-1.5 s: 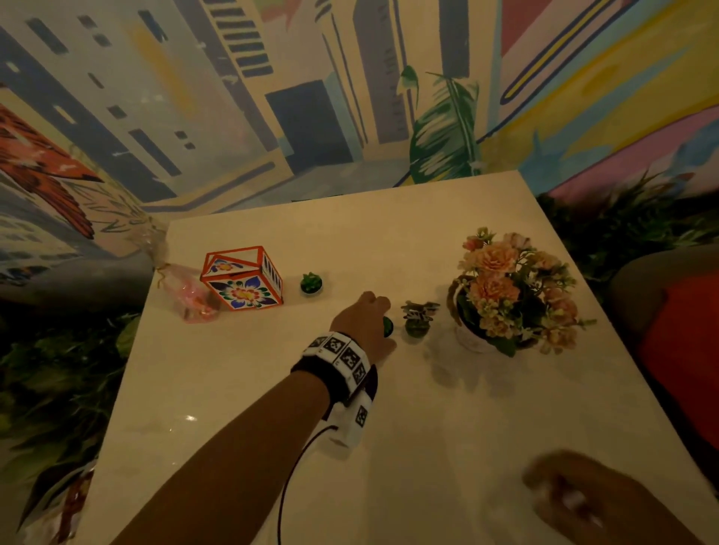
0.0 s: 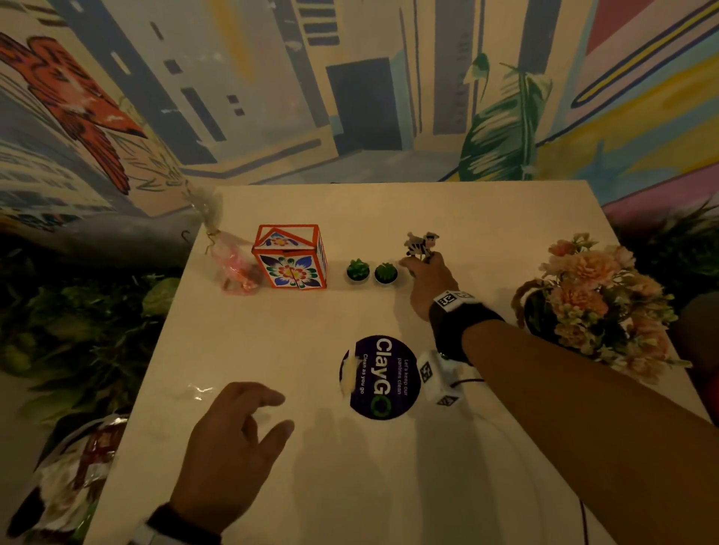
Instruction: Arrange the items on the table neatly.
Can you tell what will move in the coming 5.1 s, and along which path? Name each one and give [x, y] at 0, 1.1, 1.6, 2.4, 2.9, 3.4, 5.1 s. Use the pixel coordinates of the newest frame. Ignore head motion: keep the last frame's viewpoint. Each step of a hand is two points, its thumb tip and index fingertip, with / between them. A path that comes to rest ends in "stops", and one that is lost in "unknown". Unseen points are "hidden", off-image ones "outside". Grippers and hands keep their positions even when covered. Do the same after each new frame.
pot of peach flowers: [593, 306] [593, 306] [593, 314] [495, 239] [492, 244] stops
small purple-leaved potted plant: [421, 249] [415, 265] stops
left hand: [292, 431]/[289, 407] [307, 424]/[307, 405] [551, 380]/[503, 315] [479, 283]/[458, 257] [475, 385]/[467, 361] unknown
right hand: [425, 280]/[402, 260] [479, 445]/[476, 438] [588, 377]/[593, 331] [492, 292]/[489, 263] [603, 356]/[609, 304] unknown

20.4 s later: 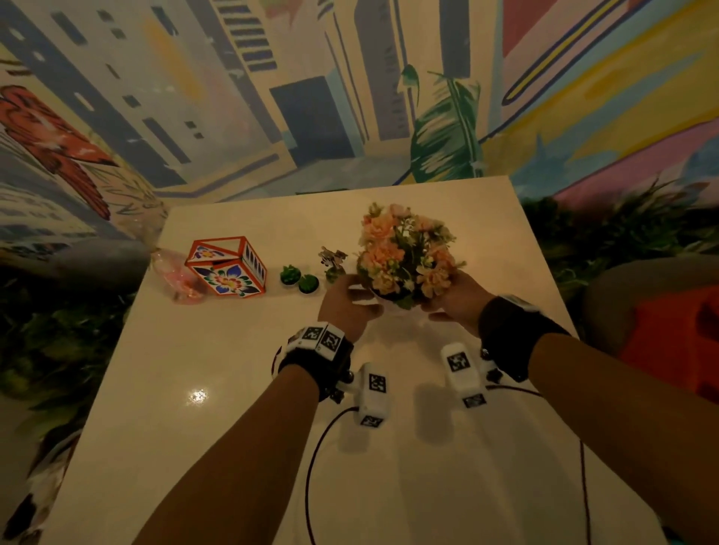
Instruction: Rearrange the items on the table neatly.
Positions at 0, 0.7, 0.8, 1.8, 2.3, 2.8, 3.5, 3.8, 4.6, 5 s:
pot of peach flowers: [404, 256] [431, 318] [431, 321] [446, 320] stops
small spiky green succulent: [290, 275] [290, 275] [290, 275] [290, 275] [290, 275] [290, 275] [290, 275] [290, 275] [284, 290] [268, 301]
small purple-leaved potted plant: [333, 264] [333, 264] [333, 264] [333, 264] hidden hidden [368, 342] stops
left hand: [379, 307]/[365, 283] [409, 368]/[388, 331] [411, 372]/[389, 335] [332, 308]/[323, 297] unknown
right hand: [423, 309]/[421, 289] [452, 366]/[458, 324] [451, 369]/[449, 334] [503, 394]/[488, 352] unknown

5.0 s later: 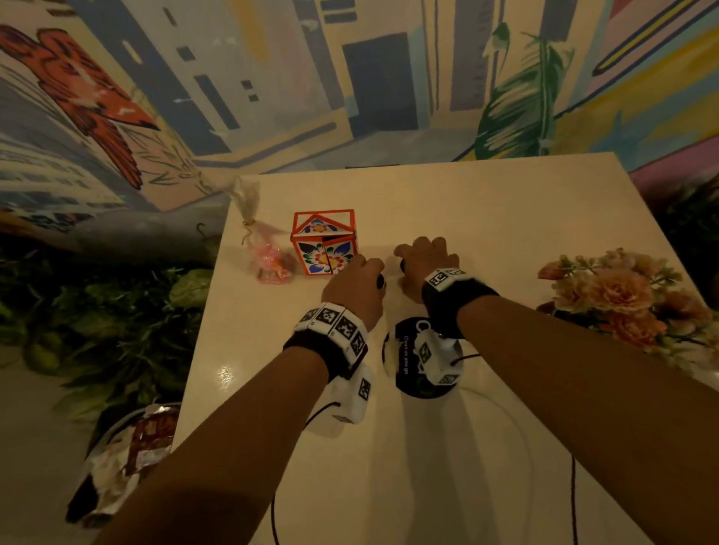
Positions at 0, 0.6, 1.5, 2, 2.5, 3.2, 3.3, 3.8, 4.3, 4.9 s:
small spiky green succulent: [380, 281] [364, 295] [403, 337] [424, 340] [424, 337] [420, 341] [420, 341] hidden hidden hidden
small round green succulent: [403, 265] [408, 263] [434, 351] [446, 342] [443, 335] hidden hidden hidden hidden hidden
house-shaped box with floral pattern: [325, 242] [325, 242] [325, 242] [325, 242] [325, 242] [325, 242] [349, 248] [346, 258] [364, 313] [373, 323]
left hand: [382, 284]/[380, 267] [365, 301]/[363, 276] [404, 345]/[403, 325] [429, 346]/[422, 333] [432, 348]/[424, 325] [332, 259]/[344, 204] [334, 252]/[345, 213] [338, 242]/[338, 234] [352, 306]/[357, 287] [356, 317]/[362, 302]
right hand: [404, 276]/[398, 248] [410, 269]/[404, 260] [433, 365]/[425, 341] [440, 349]/[441, 337] [439, 348]/[441, 332] [417, 294]/[411, 281] [404, 292]/[398, 268] [344, 256]/[346, 220] [359, 317]/[361, 282] [370, 335]/[370, 294]

